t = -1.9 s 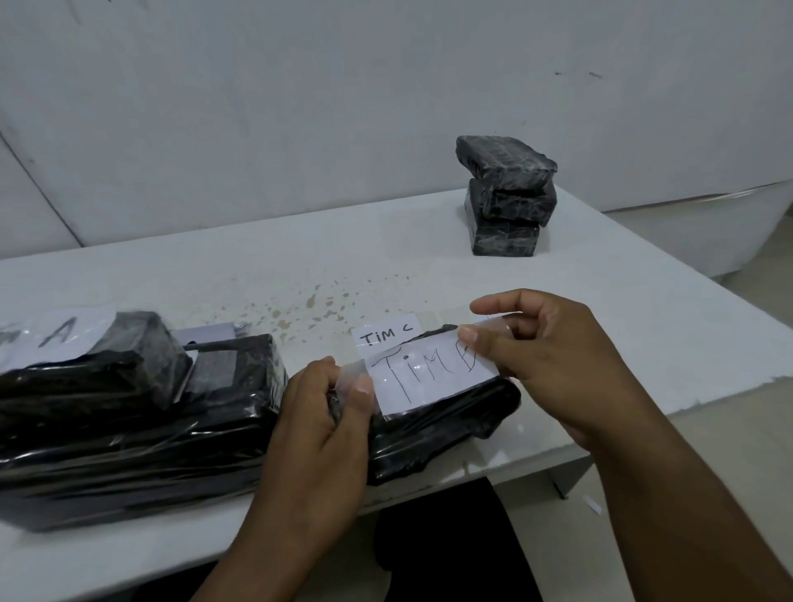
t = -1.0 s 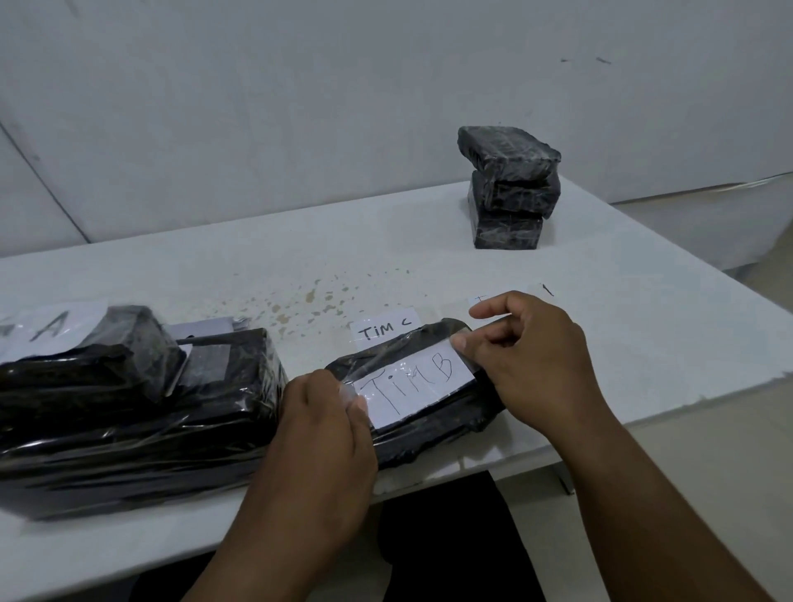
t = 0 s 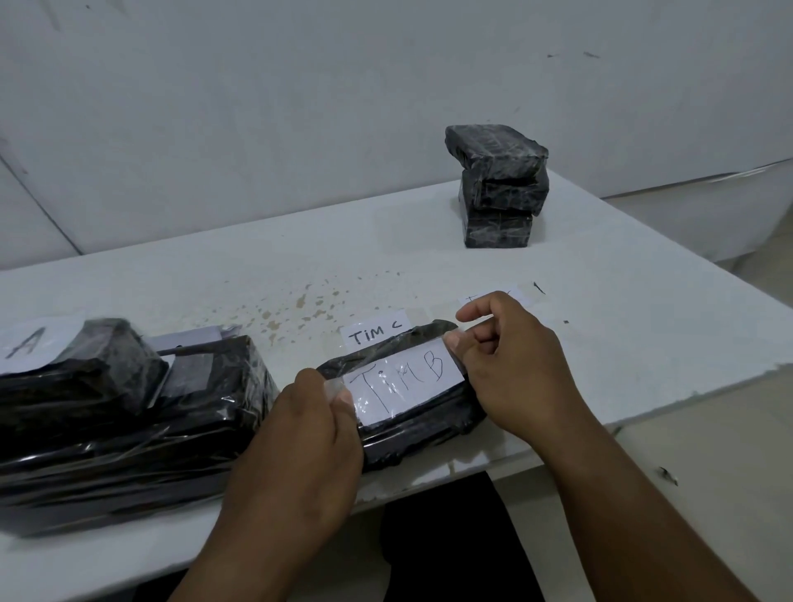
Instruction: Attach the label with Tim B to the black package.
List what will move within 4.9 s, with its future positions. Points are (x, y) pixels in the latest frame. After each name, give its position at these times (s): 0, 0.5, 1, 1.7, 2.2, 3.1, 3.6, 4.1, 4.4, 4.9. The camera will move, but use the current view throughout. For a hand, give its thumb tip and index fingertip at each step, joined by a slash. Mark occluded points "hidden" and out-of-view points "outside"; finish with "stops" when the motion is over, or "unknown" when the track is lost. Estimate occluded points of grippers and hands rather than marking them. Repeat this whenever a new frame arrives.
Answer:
Tim B label, bold writing: hidden hidden (522, 356) (522, 356) (522, 356) (522, 356) (525, 345) (528, 337) (554, 283) (536, 172)
left hand: (341, 378)/(336, 411) (348, 386)/(338, 405) (335, 391)/(337, 363) (408, 435)/(397, 350) (410, 432)/(397, 346) (415, 422)/(356, 347) (433, 359)/(403, 293) (486, 329)/(473, 299) (502, 329)/(464, 267) (454, 199)/(462, 211)
right hand: (450, 330)/(458, 319) (451, 334)/(459, 320) (454, 342)/(472, 322) (421, 383)/(410, 367) (421, 379)/(438, 350) (419, 387)/(475, 347) (511, 338)/(521, 316) (515, 321)/(524, 328) (548, 277)/(552, 289) (530, 213)/(541, 219)

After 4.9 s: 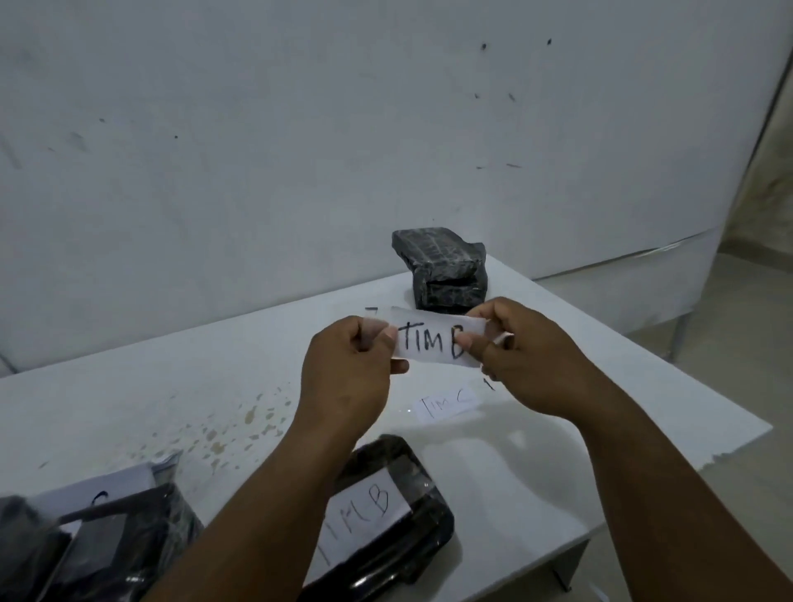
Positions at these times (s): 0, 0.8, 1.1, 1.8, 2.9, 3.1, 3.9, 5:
Tim B label, bold writing: (434, 338) (470, 224) (463, 222) (390, 308) (319, 413) (316, 425) (311, 489) (333, 496)
flat black package: (436, 252) (427, 248) (426, 249) (368, 437) (351, 510) (345, 515) stops
left hand: (387, 325)/(395, 334) (462, 269)/(449, 250) (434, 272)/(433, 254) (312, 500)/(316, 472) outside/(268, 414) (281, 505)/(211, 389) (258, 501)/(249, 497) (276, 512)/(270, 490)
right hand: (460, 331)/(471, 335) (496, 241)/(506, 272) (489, 242)/(500, 274) (435, 311)/(441, 337) (377, 402)/(387, 392) (373, 415)/(391, 384) (375, 420)/(394, 428) (394, 441)/(403, 448)

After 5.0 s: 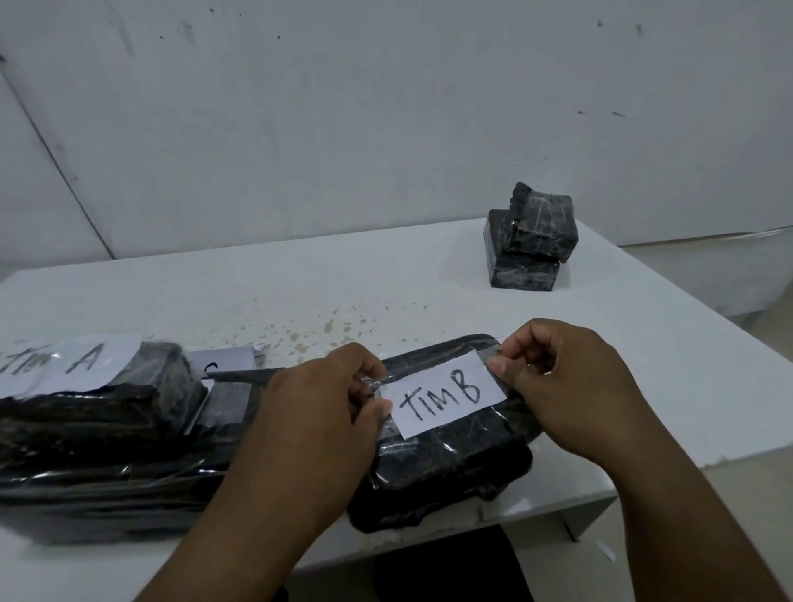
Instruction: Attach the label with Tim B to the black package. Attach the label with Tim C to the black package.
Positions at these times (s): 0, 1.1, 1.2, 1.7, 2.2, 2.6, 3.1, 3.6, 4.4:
Tim C label, thin writing: (528, 344) (528, 344) (528, 344) (528, 344) (528, 344) (528, 344) (528, 344) (520, 341) (536, 270)
left hand: (391, 397)/(389, 376) (464, 456)/(451, 357) (465, 470)/(439, 362) (463, 489)/(377, 366) (479, 507)/(409, 358) (484, 534)/(412, 355) (456, 389)/(415, 301) (482, 309)/(477, 294) (495, 255)/(486, 261)
right hand: (492, 360)/(504, 367) (468, 424)/(431, 364) (471, 425)/(439, 360) (446, 429)/(471, 346) (449, 420)/(485, 343) (460, 424)/(470, 348) (539, 319)/(527, 292) (504, 343)/(507, 324) (538, 254)/(543, 262)

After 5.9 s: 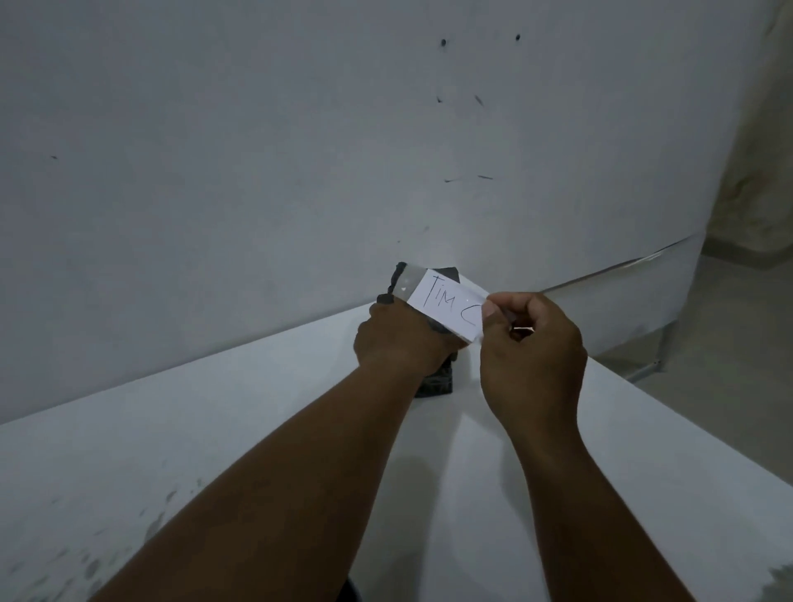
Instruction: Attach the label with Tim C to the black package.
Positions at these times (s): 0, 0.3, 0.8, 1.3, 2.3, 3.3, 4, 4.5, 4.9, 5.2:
Tim C label, thin writing: (447, 304) (449, 285) (268, 304) outside outside outside outside outside outside outside
thick crumpled black package: (421, 304) (418, 310) (300, 379) outside outside stops
left hand: (464, 326)/(426, 298) (453, 324)/(397, 304) (292, 457)/(236, 345) outside unknown
right hand: (497, 304)/(495, 302) (503, 289)/(499, 288) (406, 279)/(399, 278) (270, 467)/(245, 465) (236, 596)/outside (268, 589)/(287, 545) (276, 581)/(304, 532) (282, 565)/(317, 513) outside/(190, 599) outside/(223, 573)

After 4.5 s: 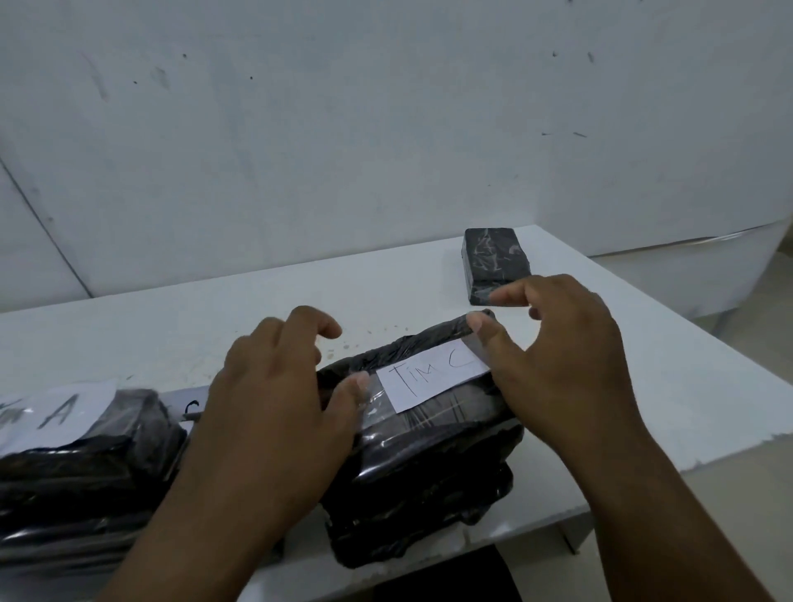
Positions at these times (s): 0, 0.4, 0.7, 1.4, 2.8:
left hand: (367, 369)/(346, 328) (419, 422)/(419, 336) (415, 442)/(373, 334) (465, 481)/(397, 339) (449, 490)/(397, 336)
right hand: (477, 314)/(491, 299) (434, 380)/(420, 329) (420, 382)/(432, 324) (415, 389)/(454, 327) (434, 400)/(490, 321)

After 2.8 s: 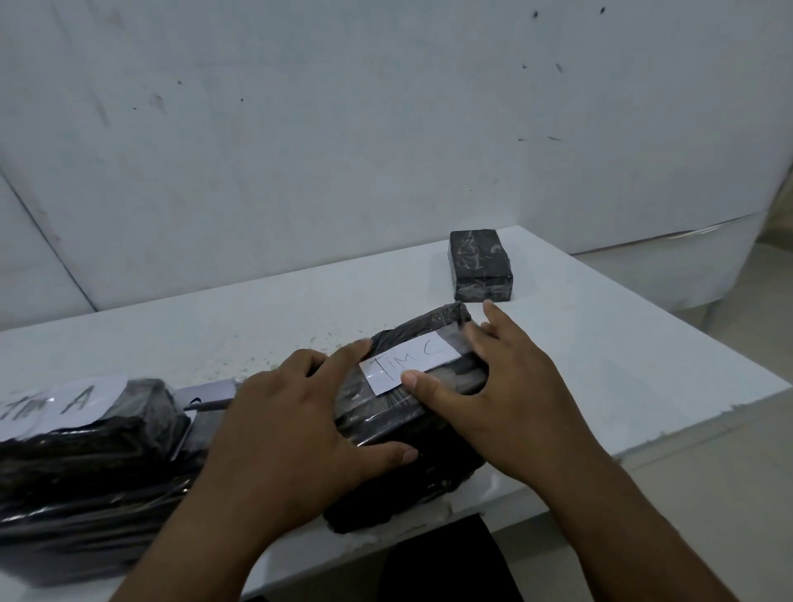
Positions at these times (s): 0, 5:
Tim C label, thin writing: (409, 361) (331, 273)
flat black package: (415, 472) (369, 362)
thick crumpled black package: (406, 387) (341, 297)
left hand: (420, 451)/(375, 324) (361, 345)/(311, 252)
right hand: (407, 376)/(462, 309) (407, 380)/(397, 344)

